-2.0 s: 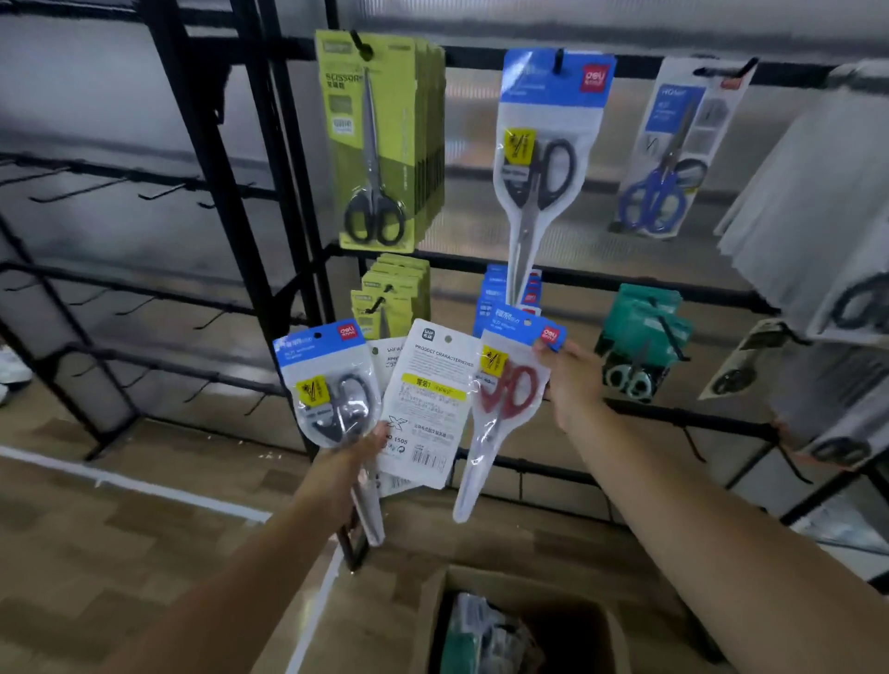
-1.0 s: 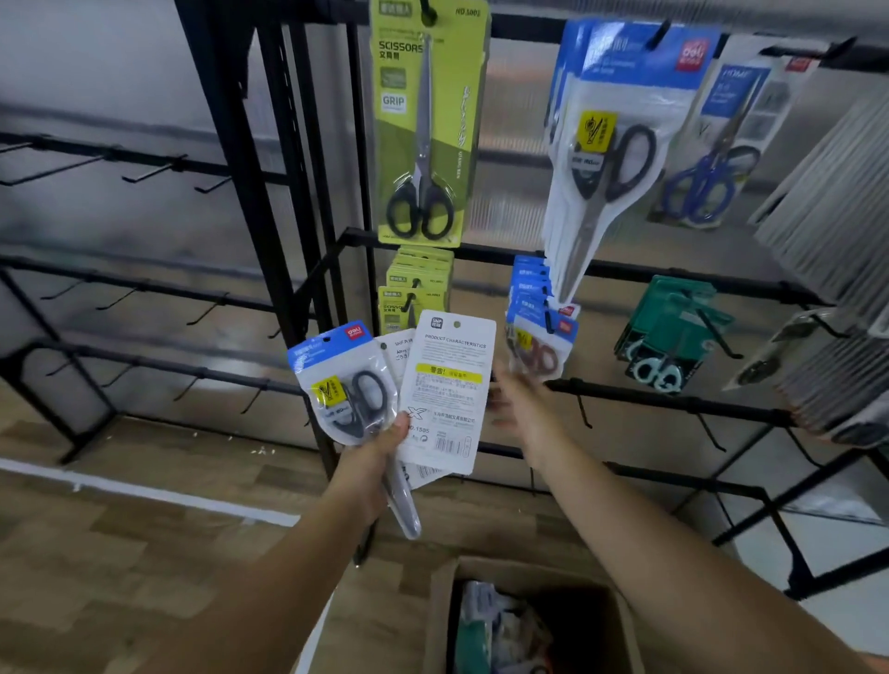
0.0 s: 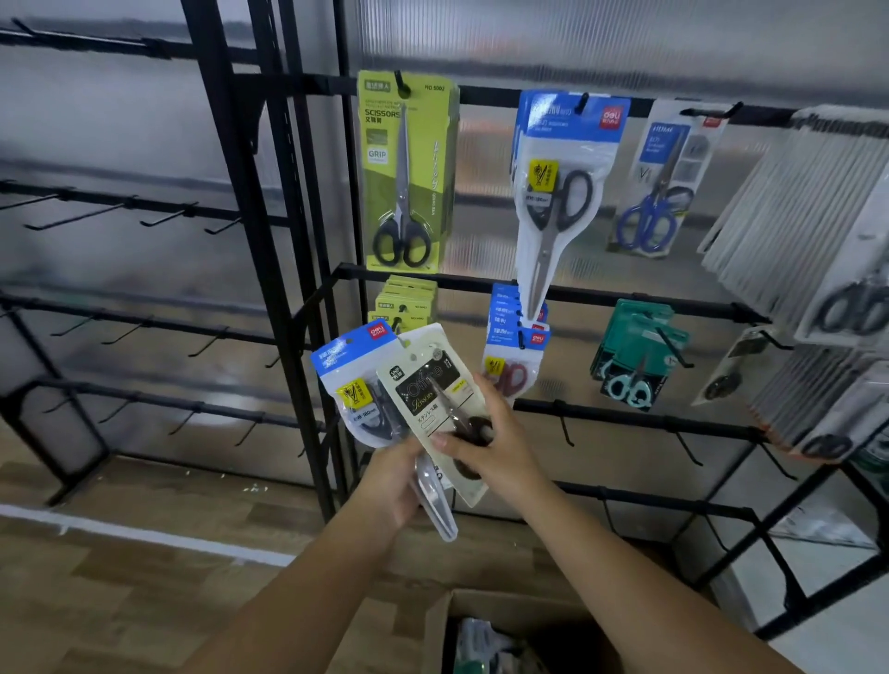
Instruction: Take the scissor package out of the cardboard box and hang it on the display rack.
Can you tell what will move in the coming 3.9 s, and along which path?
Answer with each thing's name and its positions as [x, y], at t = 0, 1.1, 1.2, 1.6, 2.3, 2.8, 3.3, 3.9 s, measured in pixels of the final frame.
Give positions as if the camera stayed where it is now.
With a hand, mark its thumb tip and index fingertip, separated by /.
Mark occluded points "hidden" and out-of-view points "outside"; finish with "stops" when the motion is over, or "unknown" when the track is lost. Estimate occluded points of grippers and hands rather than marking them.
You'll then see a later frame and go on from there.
black-handled scissors in blue-topped pouch: [367, 400] [551, 407] [560, 406] [568, 421] [631, 438] [676, 441] [714, 419] [671, 409]
small black scissors on cream card: [442, 410] [822, 488] [815, 474] [779, 402] [753, 394] [734, 373] stops
blue-handled scissors on beige card: hidden [602, 436] [608, 434] [608, 441] [660, 442] [720, 458] [738, 441] [768, 448]
left hand: [444, 429]/[454, 417] [604, 437]/[611, 436] [610, 437]/[618, 436] [625, 443]/[621, 440] [681, 451]/[677, 439] [731, 465]/[717, 460] [784, 445]/[780, 440] [698, 433]/[710, 435]
right hand: [428, 440]/[463, 372] [808, 478]/[888, 475] [799, 462]/outside [784, 389]/[837, 363] [787, 408]/[806, 364] [755, 459]/[756, 447] [772, 458]/[766, 410] [787, 446]/[796, 415]

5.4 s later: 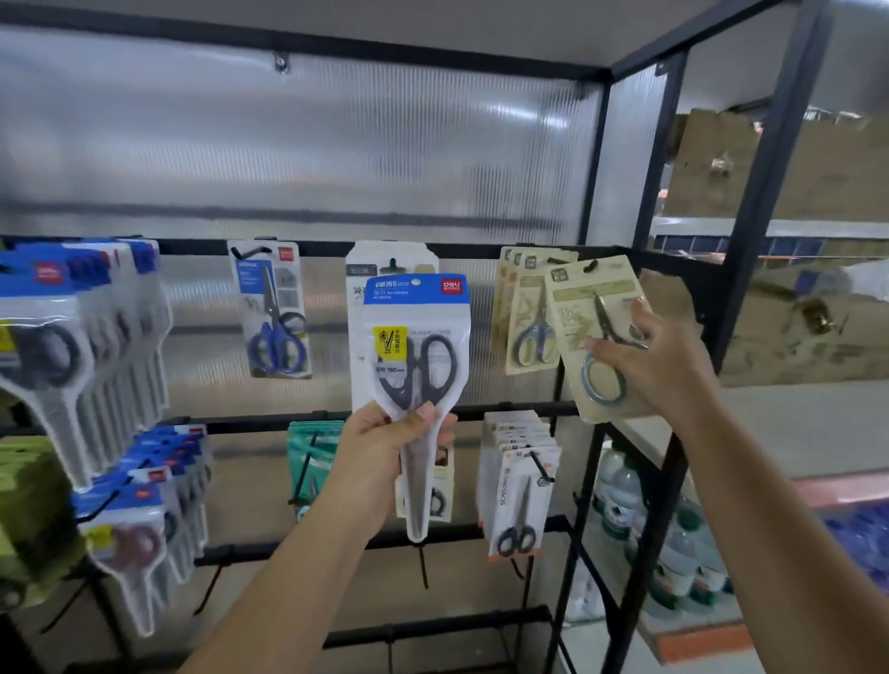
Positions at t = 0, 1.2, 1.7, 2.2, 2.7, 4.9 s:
black-handled scissors in blue-topped pouch: [417, 372] [44, 517] [33, 633] [54, 599] [38, 611] hidden
blue-handled scissors on beige card: [606, 338] [502, 334] stops
left hand: [431, 412]/[440, 399] [18, 479]/[34, 465] [36, 587]/[29, 586] [61, 548]/[51, 555] [41, 566]/[26, 575] outside
right hand: [584, 337]/[630, 295] [102, 487]/[76, 420] [108, 604]/[96, 556] [112, 588]/[118, 527] [132, 635]/[148, 575] outside

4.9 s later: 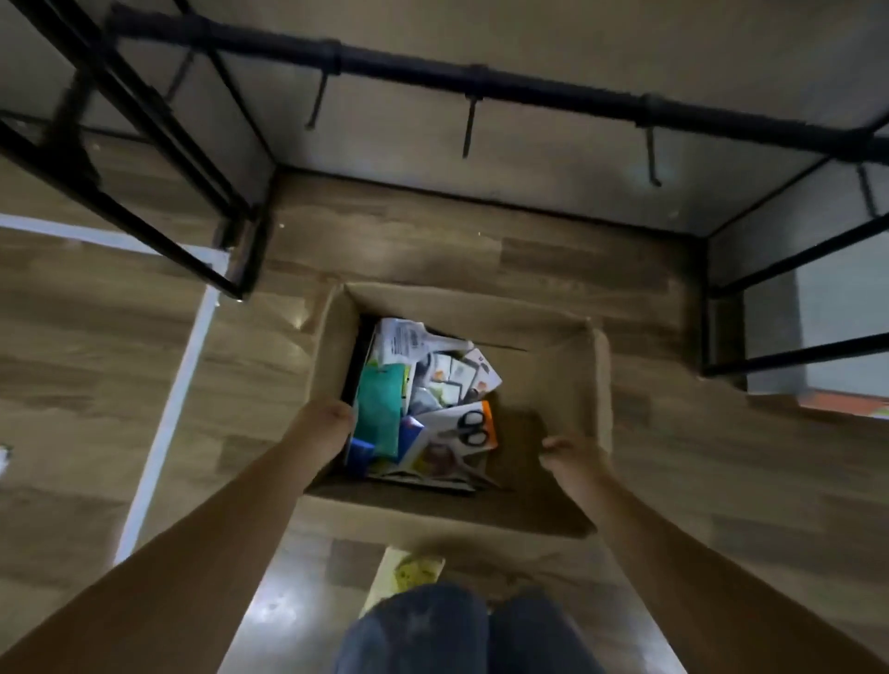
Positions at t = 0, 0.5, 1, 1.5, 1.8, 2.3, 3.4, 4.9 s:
black scissors on white-and-orange card: [456, 429] [456, 429] [436, 423] [421, 418] [419, 436] [419, 436] hidden hidden
left hand: [347, 418]/[351, 421] [388, 379]/[369, 340] [379, 372]/[374, 339] [375, 374]/[370, 345] [368, 380]/[360, 352] [425, 350]/[409, 347] unknown
right hand: [540, 455]/[538, 443] [444, 409]/[448, 398] [436, 400]/[436, 385] [419, 395]/[421, 383] [429, 391]/[435, 375] [506, 359]/[520, 342] unknown

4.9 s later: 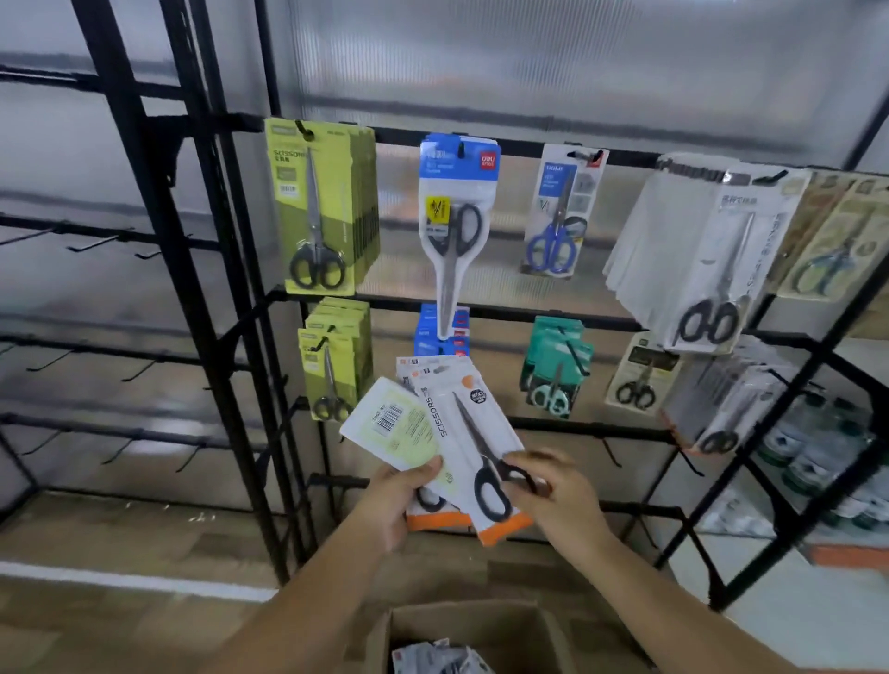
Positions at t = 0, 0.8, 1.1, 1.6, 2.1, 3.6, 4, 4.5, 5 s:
scissors on lime-green card: [400, 434] [529, 470] [622, 492] [649, 483] [616, 469] [605, 470] [618, 464] [532, 434] [424, 424]
black scissors on white-and-orange card: [472, 445] [641, 477] [798, 496] [822, 461] [805, 463] [748, 417] hidden hidden hidden
black scissors on white-and-orange card: [428, 486] [557, 425] [655, 445] [691, 441] [653, 427] [747, 454] [733, 423] stops
left hand: [442, 464]/[441, 448] [535, 481]/[541, 464] [643, 496]/[643, 483] [714, 498]/[705, 488] [699, 486]/[681, 472] [684, 472]/[684, 457] [656, 468]/[672, 443] [560, 460]/[587, 413] [437, 458]/[444, 412]
right hand: [509, 486]/[502, 460] [663, 537]/[662, 503] [814, 550]/[822, 520] [863, 513]/[858, 479] [850, 490]/[836, 467] [820, 453]/[818, 444] [756, 434]/[713, 465] [644, 464]/[627, 419] [503, 446]/[496, 394]

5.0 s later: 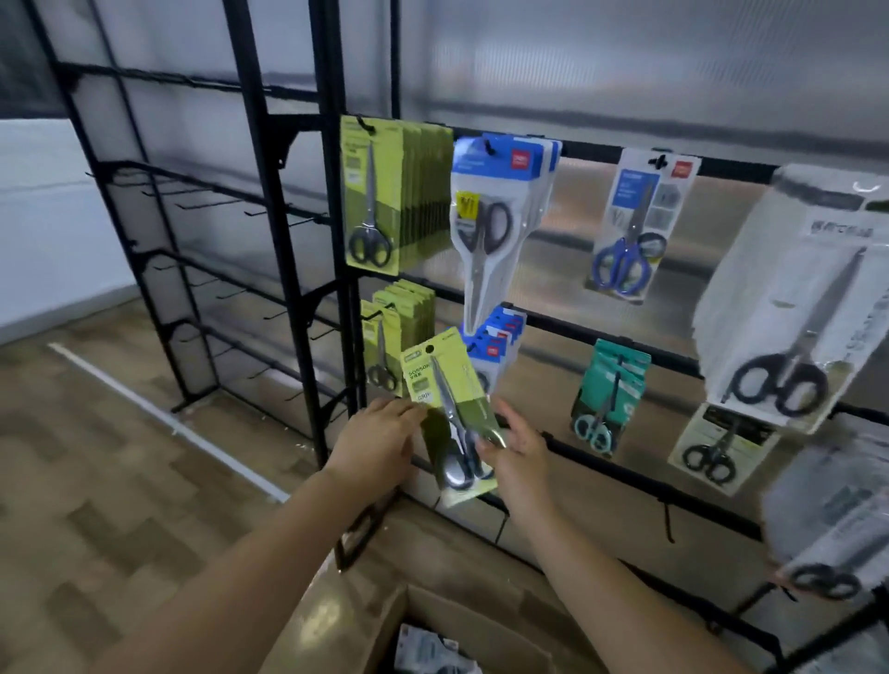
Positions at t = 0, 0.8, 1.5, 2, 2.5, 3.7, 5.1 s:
scissors on lime-green card: [453, 414] [363, 366] [379, 350] stops
bunch of assorted scissor packages: hidden hidden hidden [424, 665] [424, 665] outside [464, 584]
left hand: [405, 432]/[430, 396] [305, 378]/[323, 364] [322, 363]/[345, 350] unknown
right hand: [474, 445]/[484, 393] [351, 380]/[369, 360] [360, 371]/[376, 360] unknown

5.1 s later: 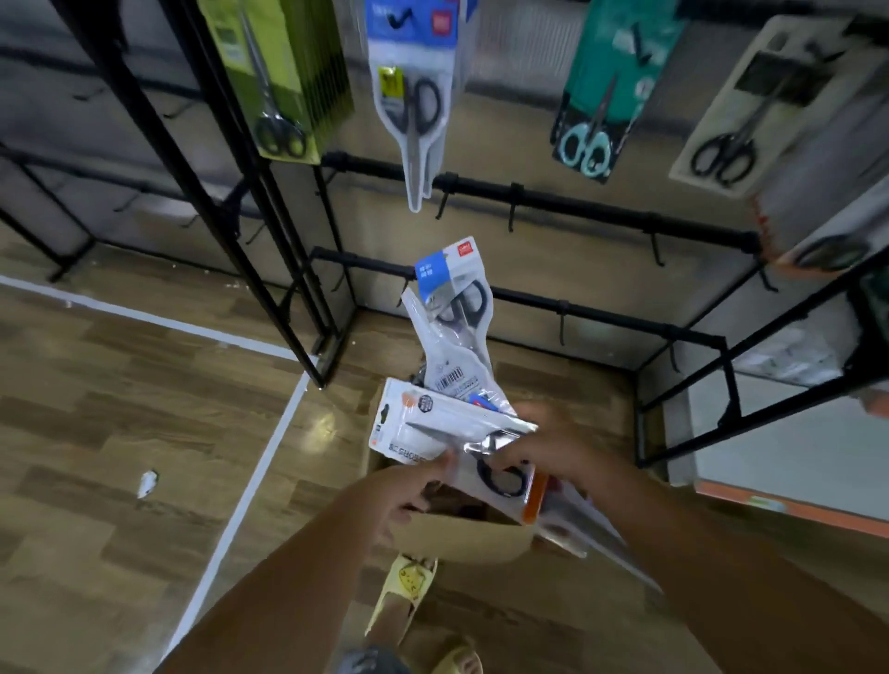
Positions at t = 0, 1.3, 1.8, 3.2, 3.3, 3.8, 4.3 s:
black scissors on white-and-orange card: [456, 445] outside outside outside outside outside outside
bunch of assorted scissor packages: [458, 354] outside outside outside outside outside [541, 10]
left hand: [465, 450]/[436, 487] outside outside outside outside outside [548, 36]/outside
right hand: [491, 470]/[494, 445] [273, 18]/outside outside outside outside outside [771, 243]/[822, 172]

